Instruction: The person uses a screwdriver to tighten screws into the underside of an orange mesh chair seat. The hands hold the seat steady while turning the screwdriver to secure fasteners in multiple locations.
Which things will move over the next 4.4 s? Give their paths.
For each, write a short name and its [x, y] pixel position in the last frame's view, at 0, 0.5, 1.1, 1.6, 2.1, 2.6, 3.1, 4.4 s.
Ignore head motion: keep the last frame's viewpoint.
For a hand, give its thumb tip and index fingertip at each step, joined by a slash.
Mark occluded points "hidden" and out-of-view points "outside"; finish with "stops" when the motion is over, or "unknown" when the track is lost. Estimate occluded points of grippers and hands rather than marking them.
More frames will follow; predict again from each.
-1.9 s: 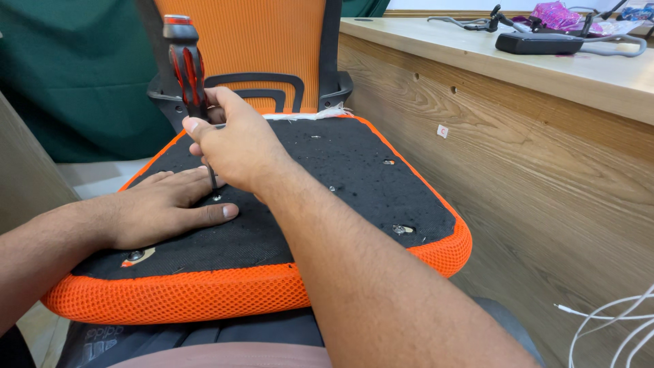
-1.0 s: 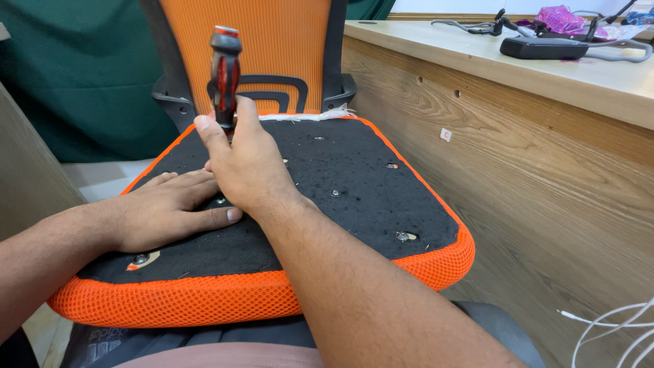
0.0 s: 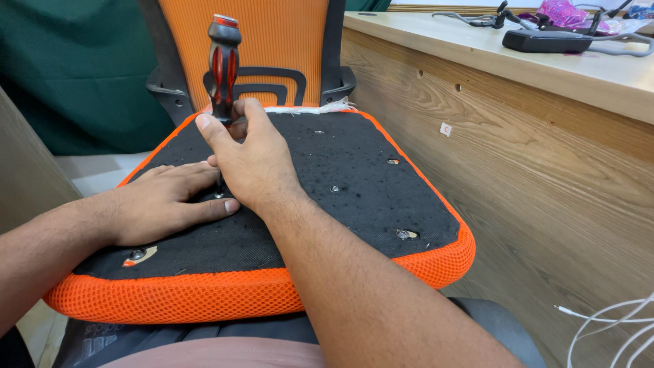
red and black screwdriver: [222, 92] [213, 91] [214, 89] [226, 105] [223, 92] [222, 91] [228, 92] [209, 87]
left hand: [235, 207]/[233, 174] [231, 202]/[233, 179] [230, 203]/[233, 178] [230, 199]/[235, 185] [221, 193]/[213, 191] [224, 190]/[216, 178] [221, 188]/[216, 179] [213, 193]/[217, 169]
right hand: [207, 120]/[221, 119] [202, 124]/[226, 111] [204, 119]/[219, 115] [195, 129]/[205, 124] [202, 106]/[205, 94] [206, 113]/[205, 118] [211, 111]/[215, 115] [201, 114]/[218, 106]

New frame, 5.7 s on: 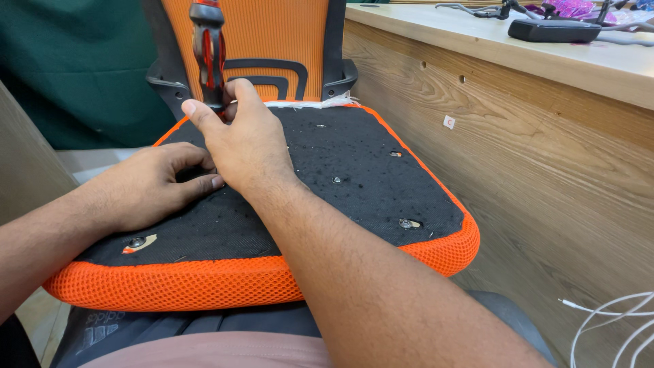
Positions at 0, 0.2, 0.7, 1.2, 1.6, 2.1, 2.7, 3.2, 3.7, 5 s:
right hand: [190, 108]/[217, 103] [200, 91]/[200, 96] [204, 101]/[223, 108] [191, 98]/[212, 97] [201, 99]/[206, 101] [200, 105]/[220, 99] [203, 105]/[215, 109] [205, 102]/[225, 100] [196, 107]/[220, 99] [208, 103]/[219, 107]

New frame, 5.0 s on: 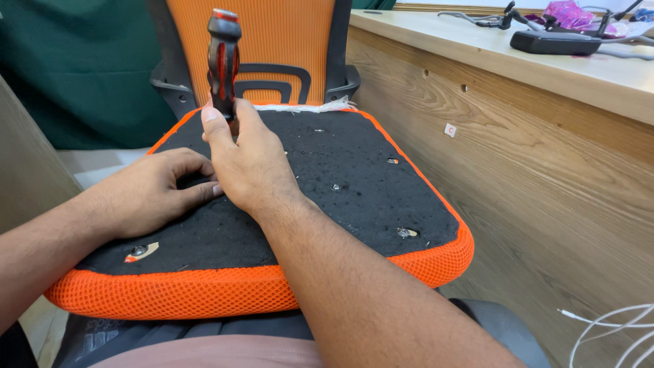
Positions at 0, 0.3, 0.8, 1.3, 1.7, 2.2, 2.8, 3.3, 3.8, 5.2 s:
left hand: [227, 191]/[215, 184] [224, 190]/[214, 182] [223, 193]/[219, 185] [222, 193]/[219, 185] [222, 192]/[220, 184] [214, 193]/[219, 178] [207, 193]/[218, 180] [209, 192]/[219, 177] [209, 193]/[215, 174] [225, 193]/[219, 183]
right hand: [208, 112]/[218, 115] [192, 121]/[217, 123] [216, 113]/[219, 115] [205, 115]/[223, 120] [212, 117]/[211, 122] [213, 110]/[207, 115] [217, 112]/[212, 111] [203, 118]/[215, 113] [204, 130]/[207, 118] [204, 114]/[214, 114]

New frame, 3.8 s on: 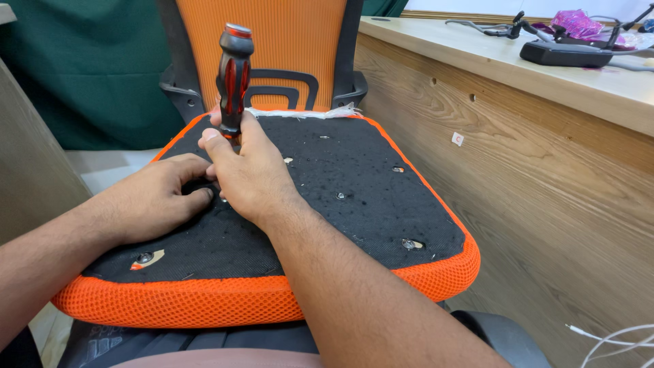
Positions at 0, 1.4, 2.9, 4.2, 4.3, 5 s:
left hand: [212, 197]/[219, 178] [228, 197]/[223, 187] [228, 197]/[223, 191] [227, 196]/[218, 193] stops
right hand: [208, 135]/[213, 123] [209, 119]/[220, 119] [230, 119]/[228, 125] [218, 120]/[229, 115] [219, 122]/[230, 116] [218, 116]/[225, 116]

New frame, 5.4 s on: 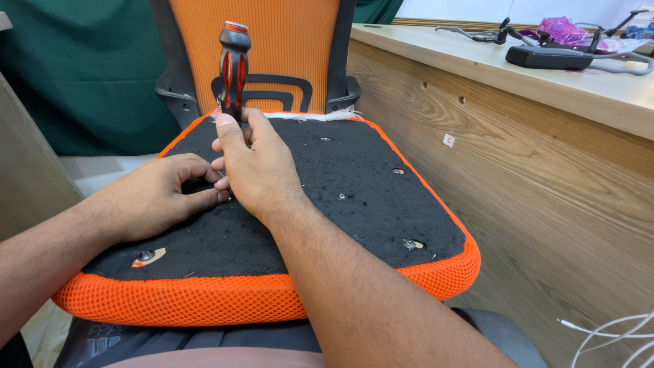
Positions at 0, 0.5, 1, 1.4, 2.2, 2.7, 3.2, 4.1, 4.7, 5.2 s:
red and black screwdriver: [232, 95] [220, 93] [226, 95] [201, 91] [205, 86] [210, 81] [234, 92] [230, 92] [219, 93] [232, 91]
left hand: [229, 198]/[218, 194] [229, 197]/[222, 189] [229, 196]/[225, 186] [227, 195]/[224, 185] [228, 195]/[222, 184] [230, 193]/[220, 187] [227, 197]/[228, 190] [237, 195]/[231, 193] [239, 198]/[231, 190] [234, 197]/[237, 185]
right hand: [221, 116]/[225, 117] [220, 113]/[222, 111] [207, 118]/[222, 118] [199, 120]/[206, 117] [189, 108]/[205, 124] [196, 100]/[208, 115] [216, 107]/[222, 119] [227, 114]/[219, 126] [214, 117]/[218, 116] [224, 106]/[224, 110]

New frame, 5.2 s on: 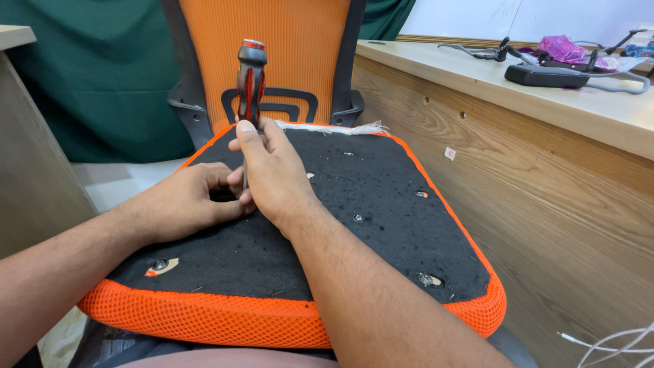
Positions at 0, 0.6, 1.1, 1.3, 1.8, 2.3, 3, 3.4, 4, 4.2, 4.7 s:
red and black screwdriver: [248, 108] [246, 110] [252, 113] [256, 114] [257, 114] [265, 117] [237, 110] [238, 111] [245, 108] [240, 111] [249, 114]
left hand: [246, 208]/[249, 197] [249, 209]/[246, 206] [245, 212]/[247, 208] [244, 212]/[246, 207] [238, 202]/[230, 198] [242, 203]/[245, 190] [246, 210]/[248, 202] stops
right hand: [242, 123]/[239, 125] [230, 130]/[242, 129] [244, 129]/[245, 132] [239, 131]/[251, 138] [242, 135]/[256, 134] [244, 134]/[258, 133] [221, 133]/[238, 133] [232, 131]/[231, 134] [242, 127]/[236, 131] [229, 128]/[232, 132] [231, 134]/[235, 138]

